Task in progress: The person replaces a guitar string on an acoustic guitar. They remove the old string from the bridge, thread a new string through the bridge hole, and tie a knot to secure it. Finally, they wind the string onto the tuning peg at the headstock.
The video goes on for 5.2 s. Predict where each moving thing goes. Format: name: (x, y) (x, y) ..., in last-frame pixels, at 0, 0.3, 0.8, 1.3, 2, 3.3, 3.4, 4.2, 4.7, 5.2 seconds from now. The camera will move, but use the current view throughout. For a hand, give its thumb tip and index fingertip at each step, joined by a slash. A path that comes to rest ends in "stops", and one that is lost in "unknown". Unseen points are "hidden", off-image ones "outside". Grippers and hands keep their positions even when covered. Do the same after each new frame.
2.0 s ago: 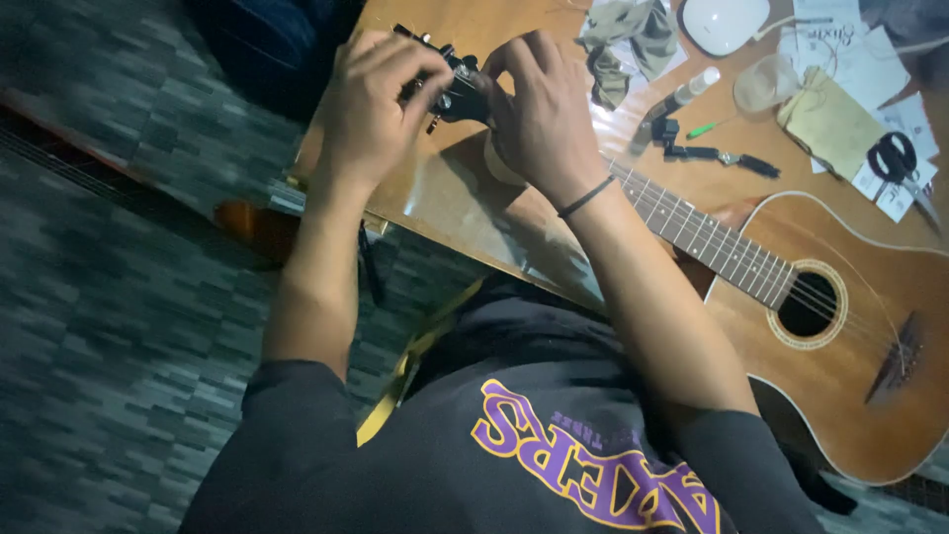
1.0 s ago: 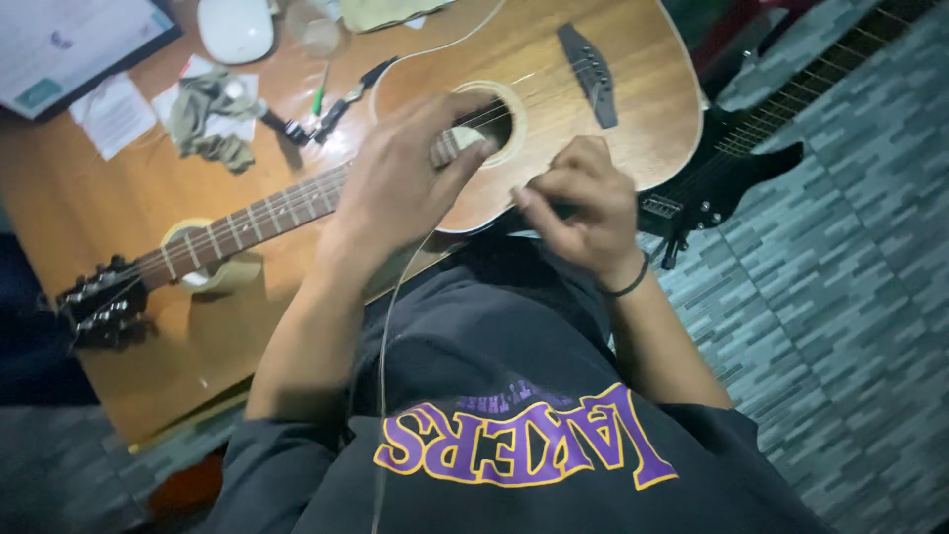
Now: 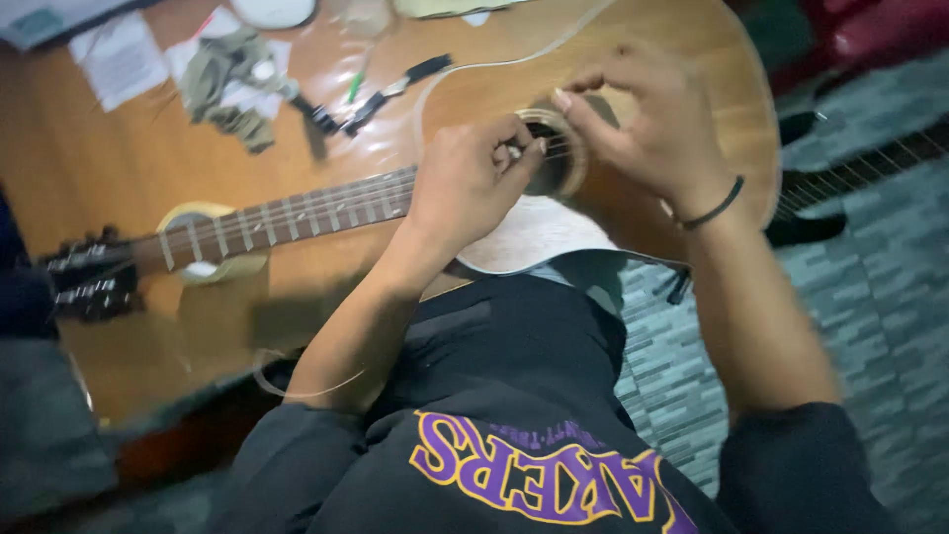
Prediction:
loose bronze guitar string: (344, 383) (298, 420) (285, 399) (332, 390) (424, 486) (430, 425) (435, 415) (471, 394) stops
black string winder tool: (374, 101) (365, 109) (385, 114) (435, 147) (607, 261) (588, 231) (605, 219) (519, 103) (543, 56) (512, 127)
left hand: (539, 145)/(519, 164) (503, 204)/(478, 203) (493, 206)/(472, 202) (492, 208)/(484, 181) (638, 282)/(613, 274) (620, 275)/(606, 246) (605, 242)/(603, 242) (632, 140)/(621, 160) (622, 115)/(619, 138) (633, 145)/(627, 153)
right hand: (556, 96)/(569, 97) (380, 96)/(378, 87) (420, 77)/(398, 69) unknown

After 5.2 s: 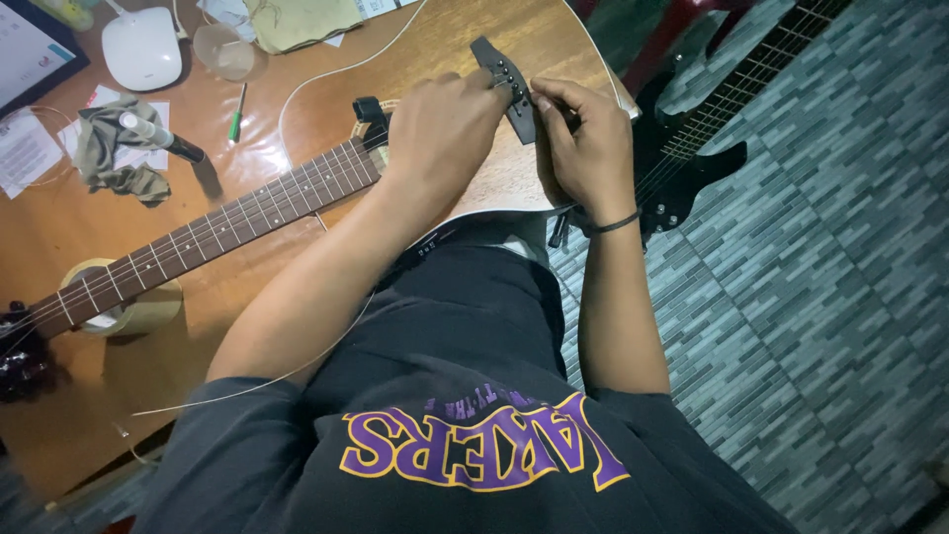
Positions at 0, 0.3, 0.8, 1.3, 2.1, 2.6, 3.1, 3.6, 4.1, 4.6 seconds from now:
loose bronze guitar string: (329, 350) (329, 350) (329, 350) (329, 350) (329, 350) (329, 350) (329, 350) (329, 350) (329, 350) (329, 299)
black string winder tool: (375, 119) (389, 47) (383, 135) (368, 135) (458, 94) (232, 70) outside outside outside (169, 102)
left hand: (481, 105)/(481, 115) (477, 87)/(481, 102) (486, 113)/(498, 101) (492, 116)/(499, 97) (489, 103)/(489, 71) (365, 80)/(345, 52) (84, 98)/(59, 98) (60, 137)/(36, 141) (92, 89)/(98, 93) (210, 123)/(234, 101)
right hand: (541, 99)/(533, 83) (546, 99)/(535, 81) (535, 97)/(528, 79) (526, 80)/(527, 85) (520, 88)/(516, 78) (486, 20)/(489, 18) outside (143, 11)/(143, 11) (156, 36)/(201, 74) (260, 13)/(296, 66)

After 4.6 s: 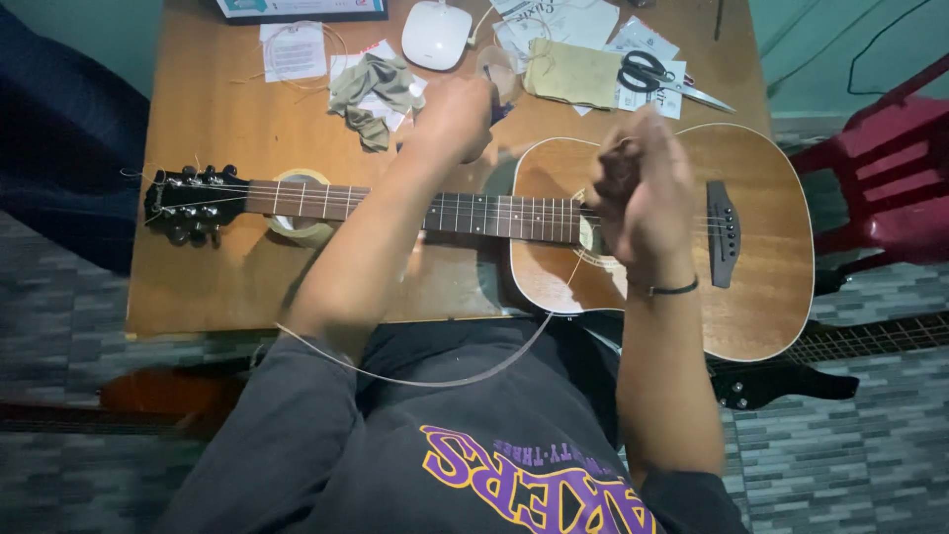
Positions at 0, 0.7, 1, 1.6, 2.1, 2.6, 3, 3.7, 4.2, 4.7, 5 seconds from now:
loose bronze guitar string: (534, 338) (317, 263) (399, 320) (445, 340) (495, 307) (695, 256) (632, 270) (623, 181) (618, 191) (606, 210) (620, 197)
black string winder tool: (492, 113) (454, 176) stops
left hand: (460, 120)/(485, 113) (574, 68)/(600, 66) (627, 93)/(634, 60) (656, 236)/(675, 229) (662, 287)/(636, 293) (534, 312)/(598, 321) (551, 156)/(540, 206) (648, 238)/(594, 277) (616, 268)/(597, 268) (637, 310)/(610, 276) (619, 260)/(596, 262)
right hand: (644, 111)/(628, 153) (397, 335)/(380, 272) (425, 300)/(431, 287) (710, 206)/(681, 156) (704, 241)/(687, 214) (801, 241)/(793, 251) (673, 333)/(664, 317) (685, 255)/(688, 255) (659, 250)/(669, 239) (654, 255)/(648, 258) (663, 249)/(662, 255)

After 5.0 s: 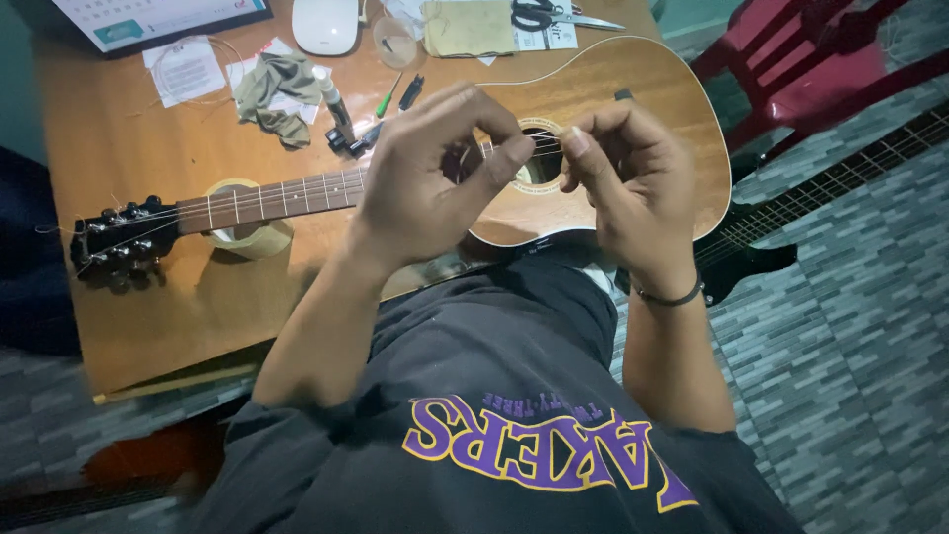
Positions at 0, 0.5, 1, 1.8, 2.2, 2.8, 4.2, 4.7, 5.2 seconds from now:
loose bronze guitar string: (543, 136) (523, 175) (517, 161) (514, 150) (519, 174) (519, 194) (526, 190) (526, 174) (521, 176)
left hand: (526, 141)/(510, 155) (513, 175)/(524, 174) (501, 182)/(513, 142) (501, 144)/(513, 163) (508, 171)/(534, 171) (502, 192)/(527, 219) (494, 232)/(537, 237) (512, 187)/(550, 188) (517, 224)/(557, 188)
right hand: (569, 135)/(572, 143) (600, 130)/(583, 138) (585, 119)/(577, 121) (582, 129)/(573, 129) (576, 145)/(571, 145) (572, 162)/(568, 159) (583, 165)/(586, 167) (590, 153)/(590, 149) (575, 145)/(575, 137)

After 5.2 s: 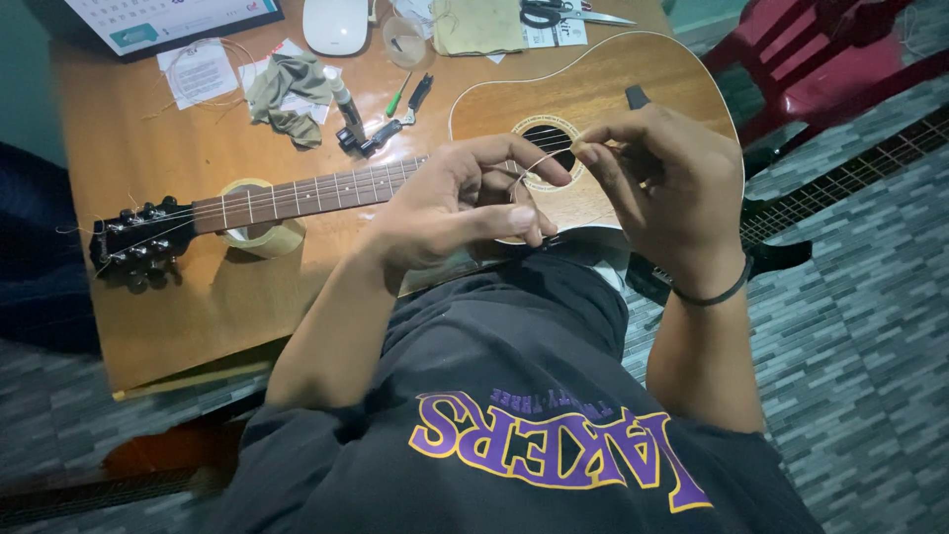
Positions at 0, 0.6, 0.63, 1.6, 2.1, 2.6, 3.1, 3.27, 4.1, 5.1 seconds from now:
loose bronze guitar string: (531, 168) (540, 164) (540, 164) (537, 225) (532, 205) (539, 166) (525, 234) (533, 251) (534, 227) (530, 191)
left hand: (527, 215)/(567, 179) (533, 199)/(535, 165) (531, 197)/(534, 167) (542, 270)/(553, 264) (512, 222)/(545, 231) (534, 193)/(538, 168) (515, 250)/(538, 228) (512, 288)/(531, 275) (526, 258)/(545, 242) (522, 223)/(525, 217)
right hand: (585, 136)/(585, 128) (584, 146)/(591, 148) (585, 146)/(592, 147) (565, 170)/(566, 174) (586, 149)/(591, 153) (586, 140)/(594, 147) (581, 174)/(586, 177) (580, 197)/(580, 198) (582, 169)/(593, 172) (575, 161)/(587, 166)

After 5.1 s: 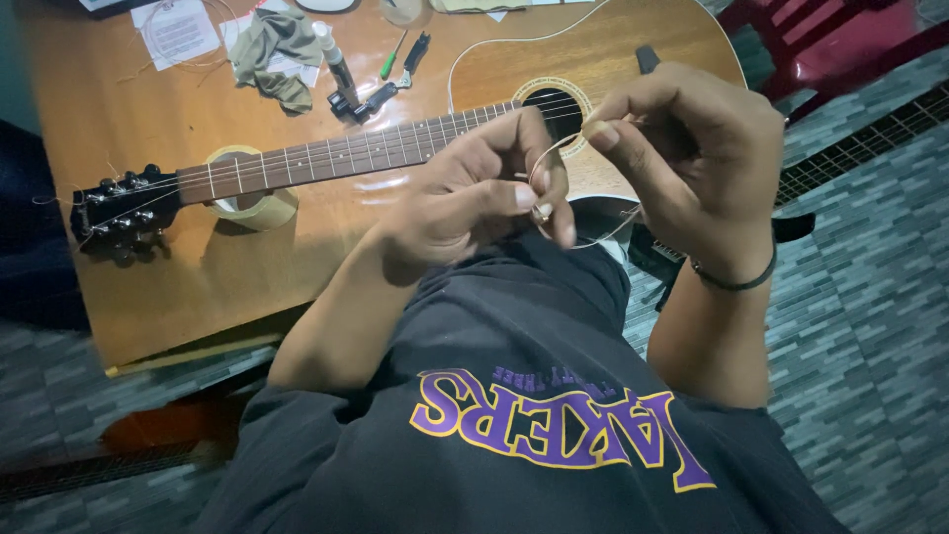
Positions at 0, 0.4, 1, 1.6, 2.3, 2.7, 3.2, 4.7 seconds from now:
loose bronze guitar string: (543, 157) (546, 142) (573, 107) (597, 98) (618, 39) (618, 41) (622, 75) (661, 63)
left hand: (536, 192)/(537, 185) (517, 167)/(546, 130) (532, 93)/(517, 148) (517, 73)/(493, 132) (523, 71)/(508, 123) (519, 69)/(502, 123) (513, 63)/(483, 116) (538, 91)/(530, 151)
right hand: (592, 124)/(603, 130) (594, 120)/(608, 131) (609, 131)/(621, 105) (658, 121)/(677, 120) (647, 116)/(631, 130) (657, 113)/(646, 118) (721, 94)/(723, 97) (731, 148)/(715, 118)

